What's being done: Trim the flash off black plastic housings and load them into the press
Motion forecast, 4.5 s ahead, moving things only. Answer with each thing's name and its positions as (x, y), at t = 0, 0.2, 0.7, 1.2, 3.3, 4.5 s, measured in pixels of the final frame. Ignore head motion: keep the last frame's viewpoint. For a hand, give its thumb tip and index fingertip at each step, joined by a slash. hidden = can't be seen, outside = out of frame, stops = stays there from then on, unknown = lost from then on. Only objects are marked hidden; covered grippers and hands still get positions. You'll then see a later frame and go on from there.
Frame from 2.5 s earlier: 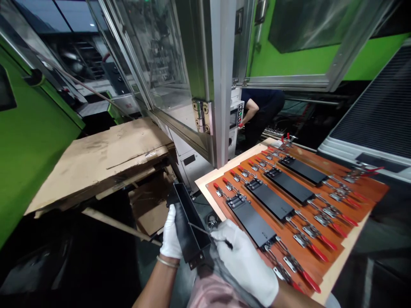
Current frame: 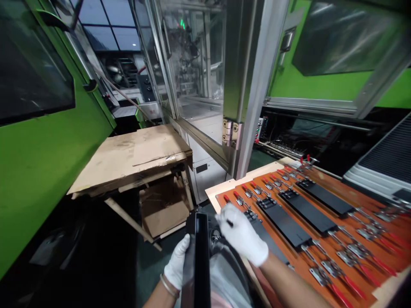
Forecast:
black plastic housing: (198, 257) (194, 254) (190, 251) (201, 253) (211, 234) (215, 239)
thin metal trimming tool: (222, 220) (224, 218) (221, 210) (210, 236) (212, 214) (218, 219)
left hand: (192, 233)/(197, 243) (189, 231)/(195, 242) (184, 229)/(193, 243) (188, 224)/(204, 232) (204, 222)/(205, 220) (202, 218)/(207, 214)
right hand: (222, 223)/(221, 230) (223, 221)/(218, 222) (217, 214)/(214, 205) (214, 236)/(204, 223) (216, 220)/(210, 225) (223, 225)/(215, 229)

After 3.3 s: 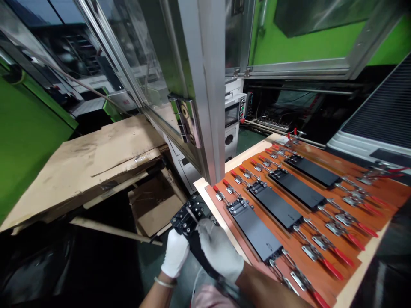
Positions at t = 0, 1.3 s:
thin metal trimming tool: (196, 220) (203, 226)
right hand: (201, 227)/(195, 233) (208, 233)/(201, 238)

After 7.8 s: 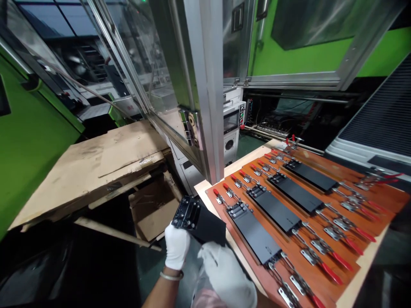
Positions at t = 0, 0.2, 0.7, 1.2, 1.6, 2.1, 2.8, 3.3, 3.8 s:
black plastic housing: (201, 222) (199, 228) (201, 227) (204, 263) (201, 274) (190, 252) (193, 249) (196, 248) (200, 246)
thin metal trimming tool: hidden (205, 241) (209, 249) (214, 259) (214, 267) (220, 252) (220, 249) (224, 244) (222, 239)
left hand: (187, 219)/(190, 218) (189, 221)/(192, 218) (189, 225)/(185, 205) (194, 282)/(192, 230) (188, 294)/(184, 252) (180, 258)/(182, 250) (183, 253)/(187, 246) (185, 255)/(189, 248) (190, 252)/(192, 248)
right hand: (206, 248)/(200, 248) (207, 244)/(204, 232) (214, 242)/(204, 234) (213, 257)/(207, 265) (213, 268)/(206, 271) (233, 258)/(222, 264) (233, 255)/(229, 271) (234, 248)/(234, 263) (232, 241)/(235, 261)

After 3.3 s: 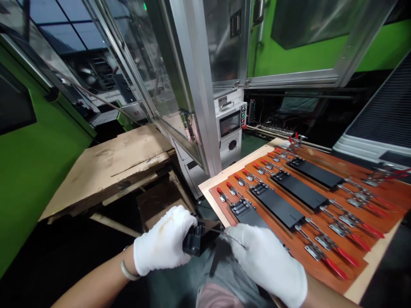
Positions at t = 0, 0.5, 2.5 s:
black plastic housing: (198, 237) (202, 236) (209, 253)
left hand: (188, 243)/(191, 237) (193, 241)/(194, 238) (192, 243)/(201, 243)
right hand: (233, 238)/(233, 251) (231, 231)/(234, 249) (214, 246)/(212, 242)

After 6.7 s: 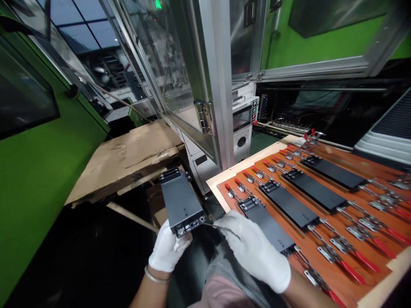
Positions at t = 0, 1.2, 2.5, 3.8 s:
black plastic housing: (181, 202) (195, 209) (203, 211) (208, 209)
left hand: (187, 223)/(178, 232) (194, 229)/(186, 236) (204, 229)/(197, 237) (210, 227)/(203, 236)
right hand: (227, 230)/(213, 227) (232, 232)/(220, 236) stops

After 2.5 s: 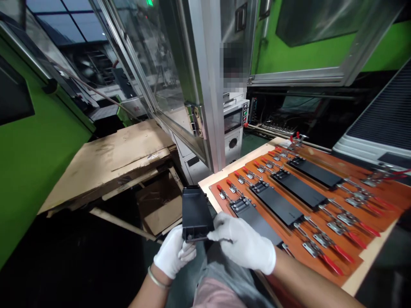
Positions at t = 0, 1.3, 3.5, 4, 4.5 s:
black plastic housing: (195, 214) (200, 212) (162, 205) stops
left hand: (196, 233)/(188, 241) (202, 231)/(194, 240) (187, 221)/(182, 236) unknown
right hand: (222, 236)/(210, 241) (220, 236)/(209, 241) (218, 248)/(204, 245) (222, 237)/(207, 237) (214, 251)/(196, 245)

